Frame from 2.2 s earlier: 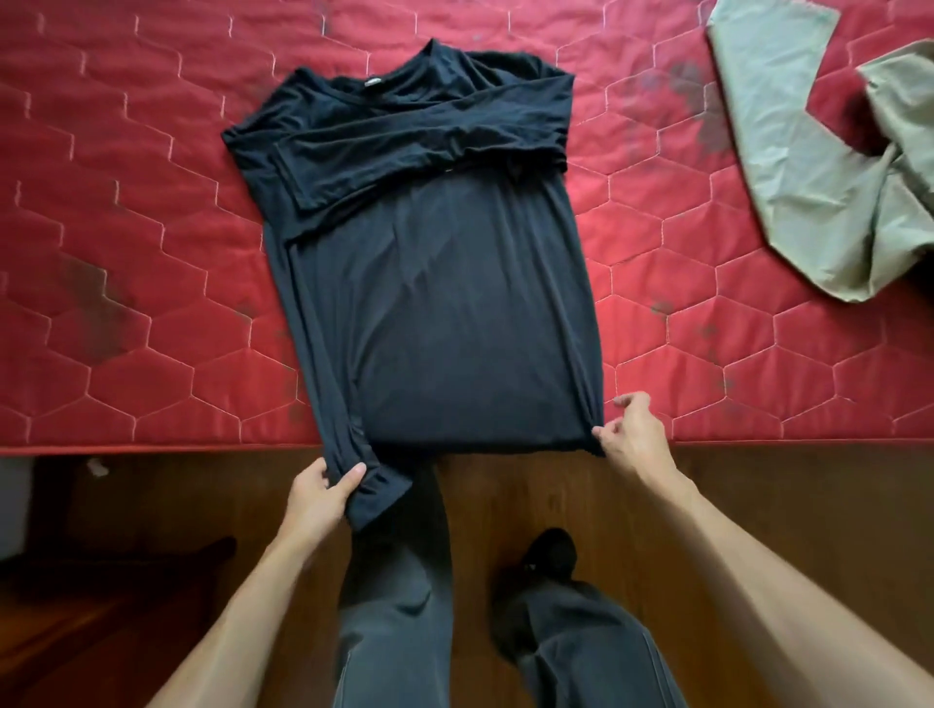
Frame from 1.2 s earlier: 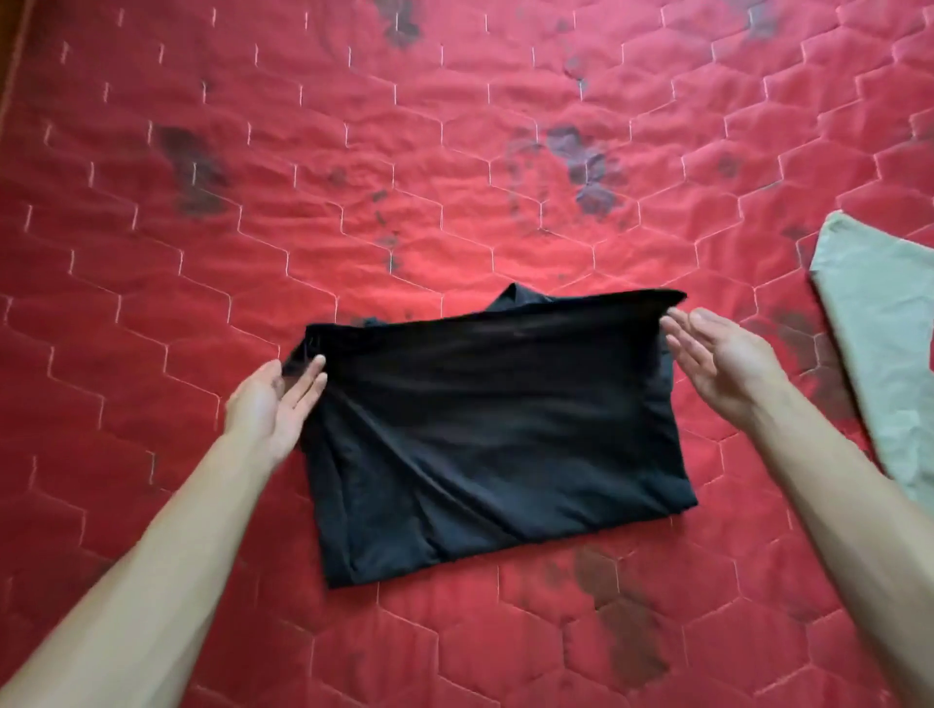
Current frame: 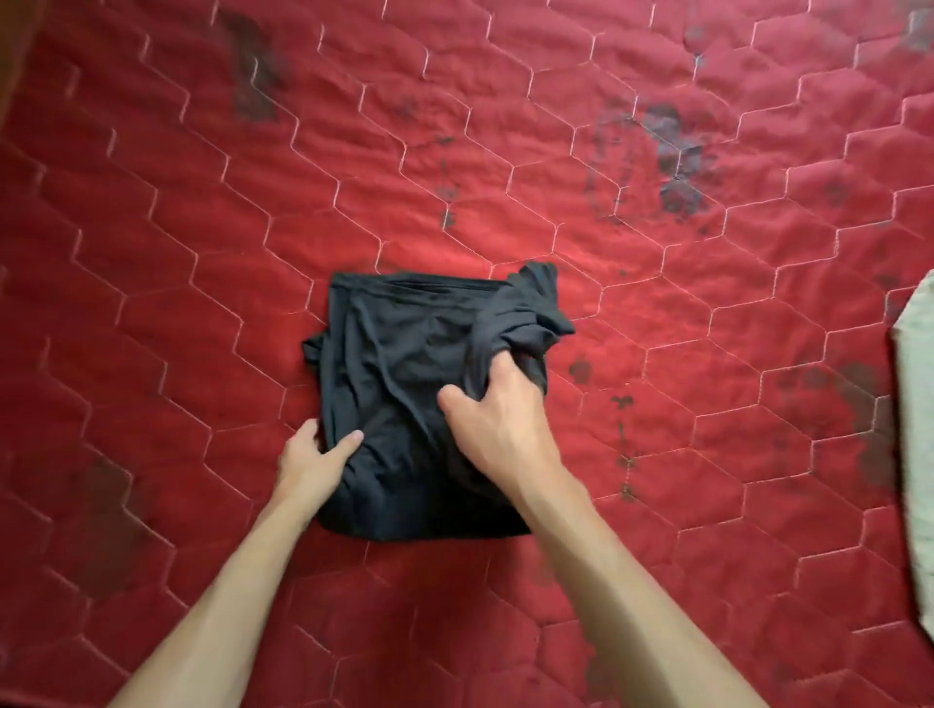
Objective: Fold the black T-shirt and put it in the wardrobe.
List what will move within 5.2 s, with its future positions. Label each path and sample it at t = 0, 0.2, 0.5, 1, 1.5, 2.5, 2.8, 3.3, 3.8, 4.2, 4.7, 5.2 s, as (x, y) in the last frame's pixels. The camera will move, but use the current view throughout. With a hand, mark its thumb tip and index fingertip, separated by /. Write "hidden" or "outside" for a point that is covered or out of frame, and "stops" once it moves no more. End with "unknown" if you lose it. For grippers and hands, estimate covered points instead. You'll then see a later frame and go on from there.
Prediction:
black long-sleeved T-shirt: (430, 401) (409, 392) (397, 402) (398, 383) outside hidden hidden hidden hidden hidden hidden hidden
left hand: (363, 432)/(334, 433) (301, 415)/(326, 442) (341, 404)/(317, 415) (352, 404)/(351, 391) unknown
right hand: (449, 387)/(470, 380) (293, 430)/(352, 371) (448, 441)/(492, 411) (444, 414)/(448, 396) (377, 690)/(415, 412) unknown

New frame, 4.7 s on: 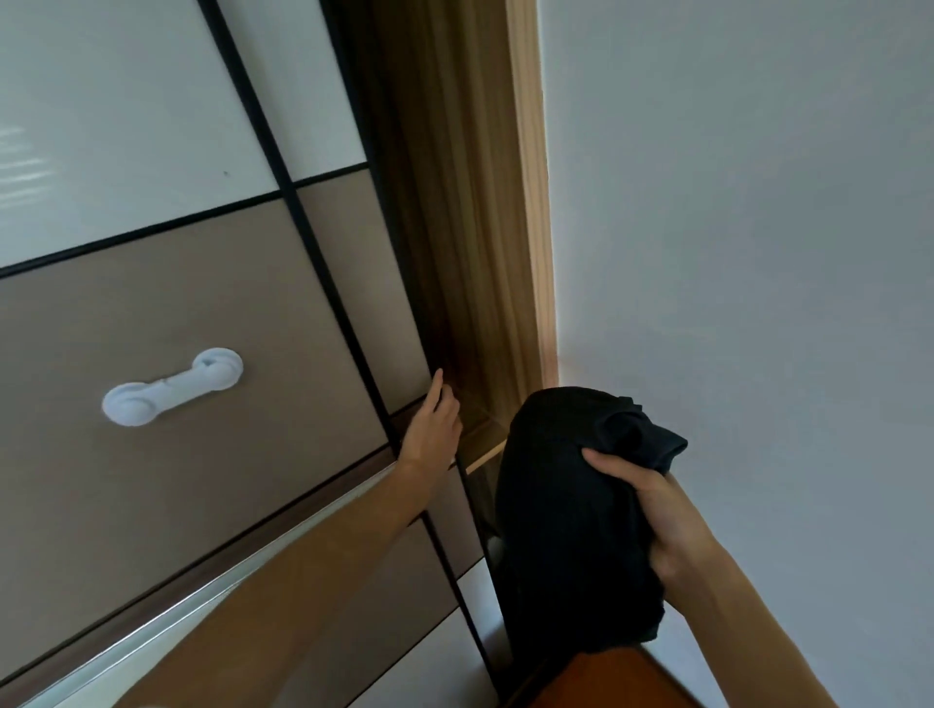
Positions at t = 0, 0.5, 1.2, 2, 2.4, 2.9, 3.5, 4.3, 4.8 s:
black long-sleeved T-shirt: (579, 518) (515, 558) (308, 683) (142, 589) (69, 568) (33, 628) (39, 635) (27, 647) (0, 698)
sliding wardrobe door with white safety latch: (175, 423) (104, 444) outside outside stops
plain panelled sliding wardrobe door: (372, 314) (294, 341) outside outside outside outside hidden hidden hidden
left hand: (436, 449)/(450, 404) (394, 508)/(391, 473) (241, 599)/(246, 533) (136, 594)/(143, 623) (18, 590)/(81, 594) (38, 648)/outside (102, 676)/(72, 690) outside/(26, 694) outside
right hand: (584, 455)/(583, 437) (518, 463)/(523, 436) (321, 556)/(342, 514) (167, 514)/(182, 505) (107, 514)/(105, 516) (45, 603)/(76, 601) (76, 659)/(106, 649) (103, 636)/(97, 637) outside

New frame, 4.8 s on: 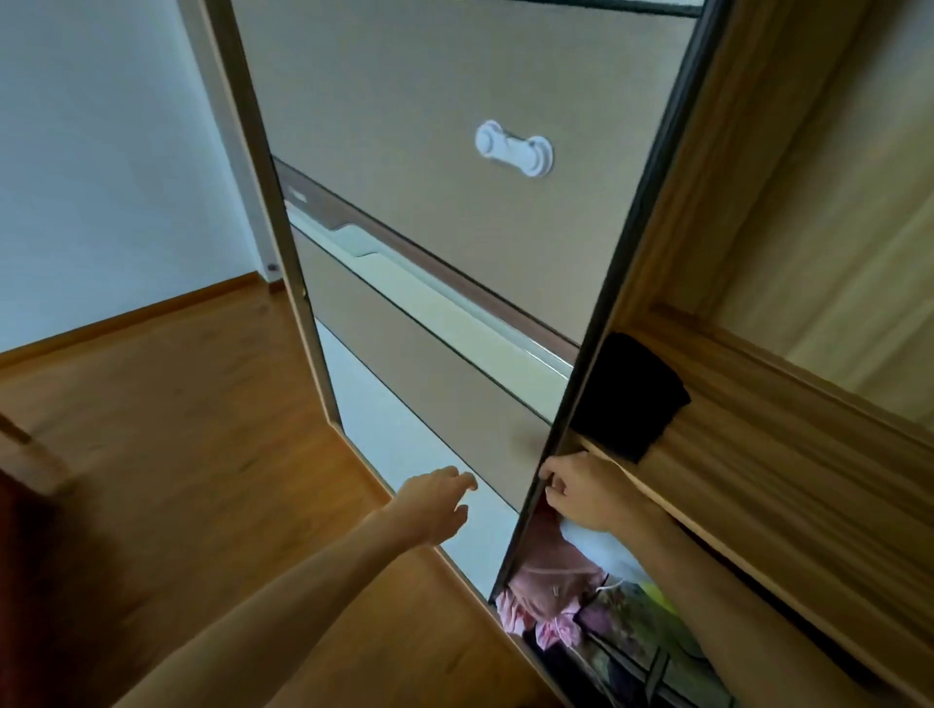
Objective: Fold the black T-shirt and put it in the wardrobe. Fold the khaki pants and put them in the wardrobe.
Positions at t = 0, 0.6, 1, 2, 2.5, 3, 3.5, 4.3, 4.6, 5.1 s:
left hand: (471, 500)/(478, 478) (107, 587)/(125, 572) outside outside outside outside outside outside unknown
right hand: (548, 487)/(542, 478) (217, 537)/(223, 531) (67, 513)/(70, 515) outside outside outside outside outside outside unknown

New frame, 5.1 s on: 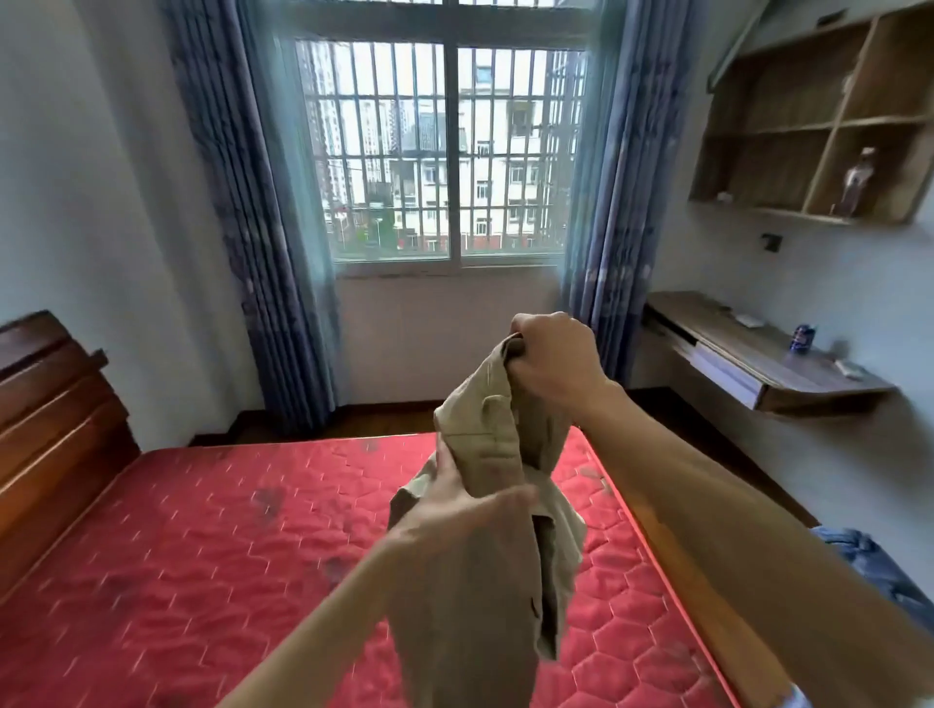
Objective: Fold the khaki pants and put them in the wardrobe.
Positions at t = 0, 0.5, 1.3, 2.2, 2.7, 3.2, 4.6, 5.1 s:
khaki pants: (482, 540) (511, 477) (495, 447) (563, 463) (550, 460) (548, 456) (466, 418) (480, 399)
left hand: (534, 485)/(455, 421) (456, 508)/(451, 468) (304, 369)/(356, 330) (400, 405)/(442, 389) (386, 426)/(457, 432) (443, 374)/(407, 405) (428, 282)/(417, 256) (453, 259)/(440, 238)
right hand: (517, 352)/(519, 348) (521, 288)/(515, 281) (526, 333)/(497, 256) (580, 328)/(559, 276) (550, 335)/(526, 280) (553, 337)/(539, 304) (557, 275)/(512, 224) (545, 271)/(582, 249)

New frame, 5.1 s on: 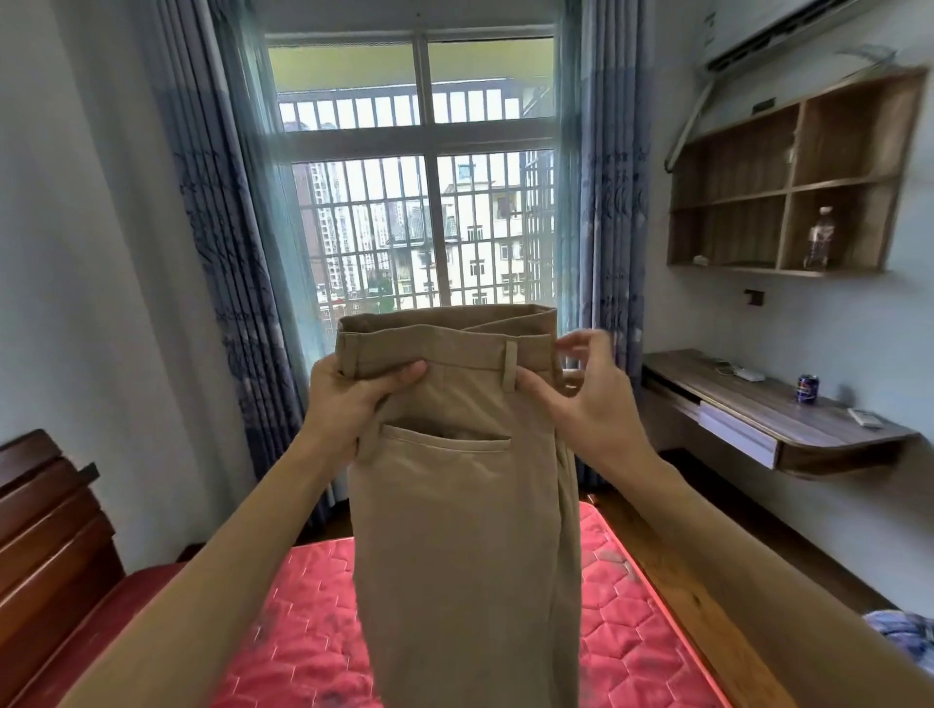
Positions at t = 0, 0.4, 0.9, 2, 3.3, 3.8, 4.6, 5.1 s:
khaki pants: (464, 511) (451, 516) (408, 564) (293, 611) outside outside (217, 597) outside
left hand: (418, 371)/(407, 349) (410, 408)/(401, 360) (359, 424)/(339, 392) (262, 558)/(246, 522) outside outside (161, 581)/(148, 561) outside
right hand: (512, 376)/(549, 349) (533, 350)/(522, 347) (460, 369)/(463, 373) (390, 487)/(380, 497) outside outside (295, 532)/(288, 527) outside

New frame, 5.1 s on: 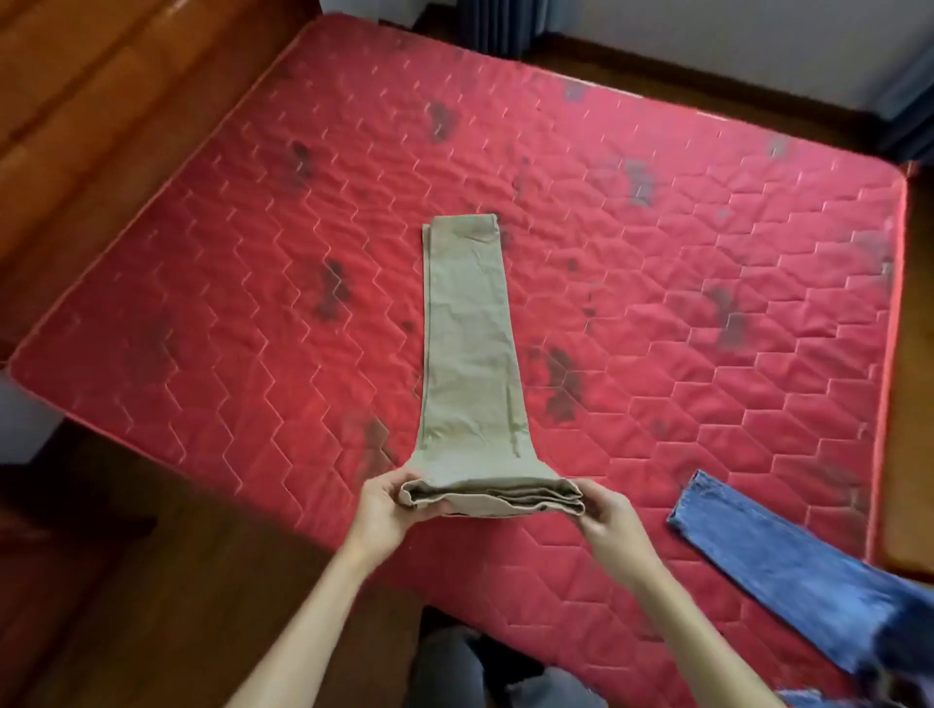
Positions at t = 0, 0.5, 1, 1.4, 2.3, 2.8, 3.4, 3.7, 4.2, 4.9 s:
khaki pants: (474, 387) (475, 415) (476, 396) (476, 405) (479, 437) (480, 388) (475, 382) (477, 450) (474, 425) (478, 440)
left hand: (442, 516)/(432, 498) (454, 608)/(443, 602) (451, 454)/(444, 455) (449, 503)/(444, 504) (432, 549)/(403, 542) (404, 439)/(426, 451) (440, 409)/(429, 424) (438, 485)/(433, 500) (410, 433)/(424, 461) (451, 442)/(418, 457)
right hand: (566, 514)/(547, 496) (559, 605)/(539, 588) (524, 466)/(521, 461) (520, 511)/(523, 491) (520, 541)/(538, 544) (532, 456)/(535, 446) (506, 423)/(530, 420) (514, 499)/(532, 503) (517, 443)/(518, 447) (514, 451)/(534, 468)

